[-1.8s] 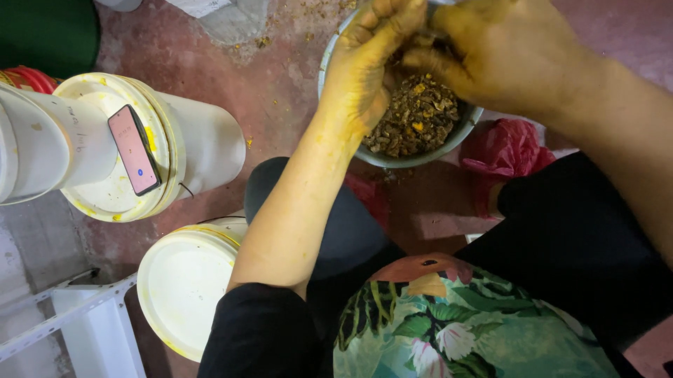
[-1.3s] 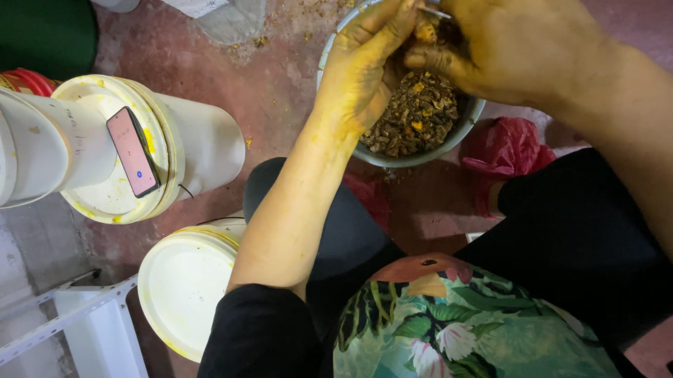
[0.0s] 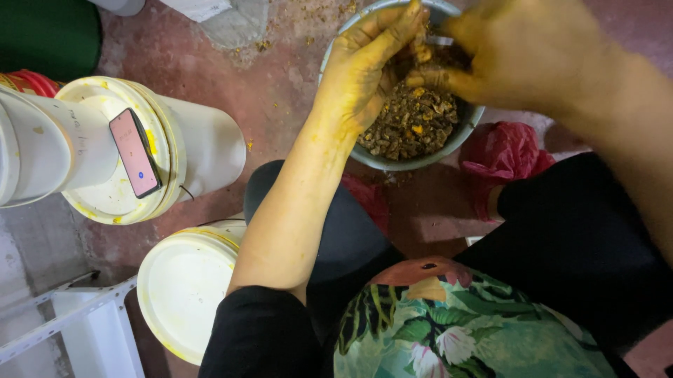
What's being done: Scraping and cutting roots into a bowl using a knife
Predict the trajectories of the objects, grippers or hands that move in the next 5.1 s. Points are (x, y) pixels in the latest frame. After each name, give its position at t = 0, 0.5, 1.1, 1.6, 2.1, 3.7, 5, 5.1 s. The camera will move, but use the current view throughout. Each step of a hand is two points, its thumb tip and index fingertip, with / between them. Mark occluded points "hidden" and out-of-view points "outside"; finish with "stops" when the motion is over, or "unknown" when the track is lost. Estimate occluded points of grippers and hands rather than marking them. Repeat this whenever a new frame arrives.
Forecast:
knife with metal blade: (440, 41) (460, 46) (486, 52) (499, 66) (490, 65) hidden (400, 52) (394, 51)
knobby orange turmeric root: (421, 44) outside hidden hidden hidden hidden hidden hidden
left hand: (415, 21)/(419, 13) outside/(191, 10) (395, 34)/(398, 31) (398, 96)/(414, 91) (446, 128)/(452, 107) (412, 84)/(391, 63) (366, 25)/(384, 10) (359, 20)/(375, 9)
right hand: (420, 78)/(474, 49) (447, 121)/(486, 98) (477, 88)/(511, 70) (492, 100)/(526, 78) (486, 97)/(520, 73) unknown

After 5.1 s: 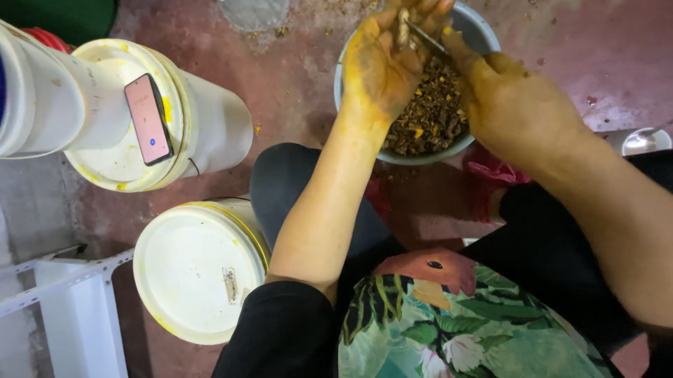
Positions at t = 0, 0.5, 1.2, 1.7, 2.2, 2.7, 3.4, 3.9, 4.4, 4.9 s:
knife with metal blade: (429, 40) (441, 32) (442, 34) (471, 30) (454, 41) (435, 57) (476, 44) (480, 47) (486, 45) (485, 50)
slender turmeric root: (403, 28) (414, 21) (419, 33) (432, 30) (424, 28) (418, 33) (422, 31) (426, 36) (431, 37) (435, 41)
left hand: (396, 7)/outside (427, 49)/(402, 42) (413, 55)/(405, 38) (443, 47)/(457, 36) (426, 57)/(425, 29) (419, 60)/(426, 27) (434, 40)/(442, 21) (435, 43)/(439, 19) (437, 48)/(448, 16) (449, 56)/(456, 32)
right hand: (460, 86)/(450, 32) (469, 75)/(464, 19) (477, 86)/(466, 29) (492, 74)/(484, 16) (481, 86)/(469, 32) (473, 99)/(455, 46) (499, 74)/(490, 32) (494, 82)/(487, 48) (494, 74)/(482, 39) (494, 76)/(487, 50)

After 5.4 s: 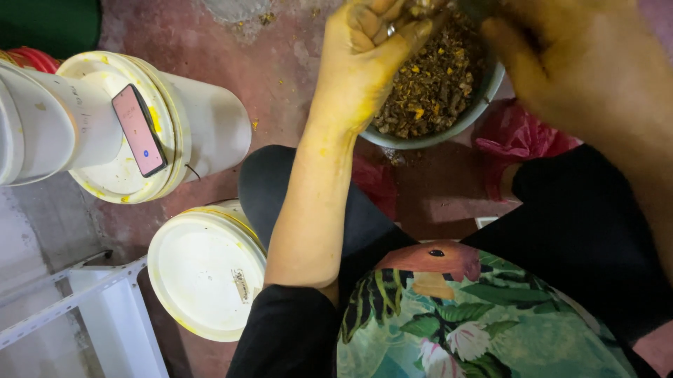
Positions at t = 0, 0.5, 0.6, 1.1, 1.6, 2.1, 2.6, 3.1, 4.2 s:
knife with metal blade: (473, 7) (460, 8) (459, 8) outside outside outside outside outside outside
slender turmeric root: (423, 8) (433, 10) (439, 11) outside outside (449, 15) (466, 7) (452, 13) (457, 15)
left hand: (434, 27)/outside (438, 30)/(441, 10) (437, 33)/(438, 8) (440, 22)/outside (454, 20)/outside (442, 26)/outside (459, 37)/outside (444, 38)/outside (446, 34)/outside
right hand: (487, 33)/(481, 15) (477, 34)/(476, 23) (474, 35)/(475, 20) (499, 9)/(509, 19) (463, 44)/outside (446, 43)/(499, 2) (451, 59)/(507, 2) (460, 42)/(504, 12) (462, 40)/outside

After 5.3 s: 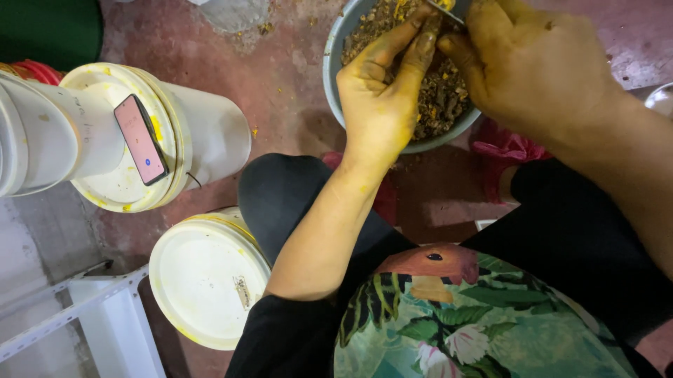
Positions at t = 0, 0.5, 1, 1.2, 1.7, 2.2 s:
knife with metal blade: (447, 14) (447, 33) (472, 13) (474, 14) (462, 15) (450, 17)
slender turmeric root: (433, 19) (429, 10) (435, 17) (443, 20) (432, 31) (443, 46)
left hand: (429, 42)/(426, 15) (422, 31)/(421, 5) (432, 35)/(425, 17) (429, 38)/(425, 25) (411, 34)/(425, 10) (427, 48)/(439, 10)
right hand: (451, 38)/(485, 30) (444, 49)/(461, 34) (453, 51)/(479, 16) (452, 42)/(483, 19) unknown

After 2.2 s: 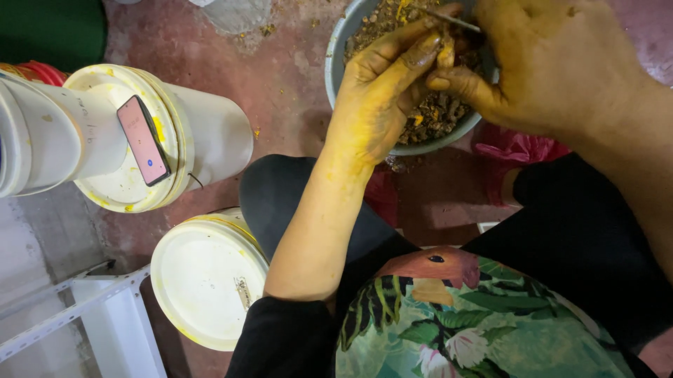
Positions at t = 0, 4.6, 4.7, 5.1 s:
knife with metal blade: (452, 20) (456, 34) (456, 33) (458, 28)

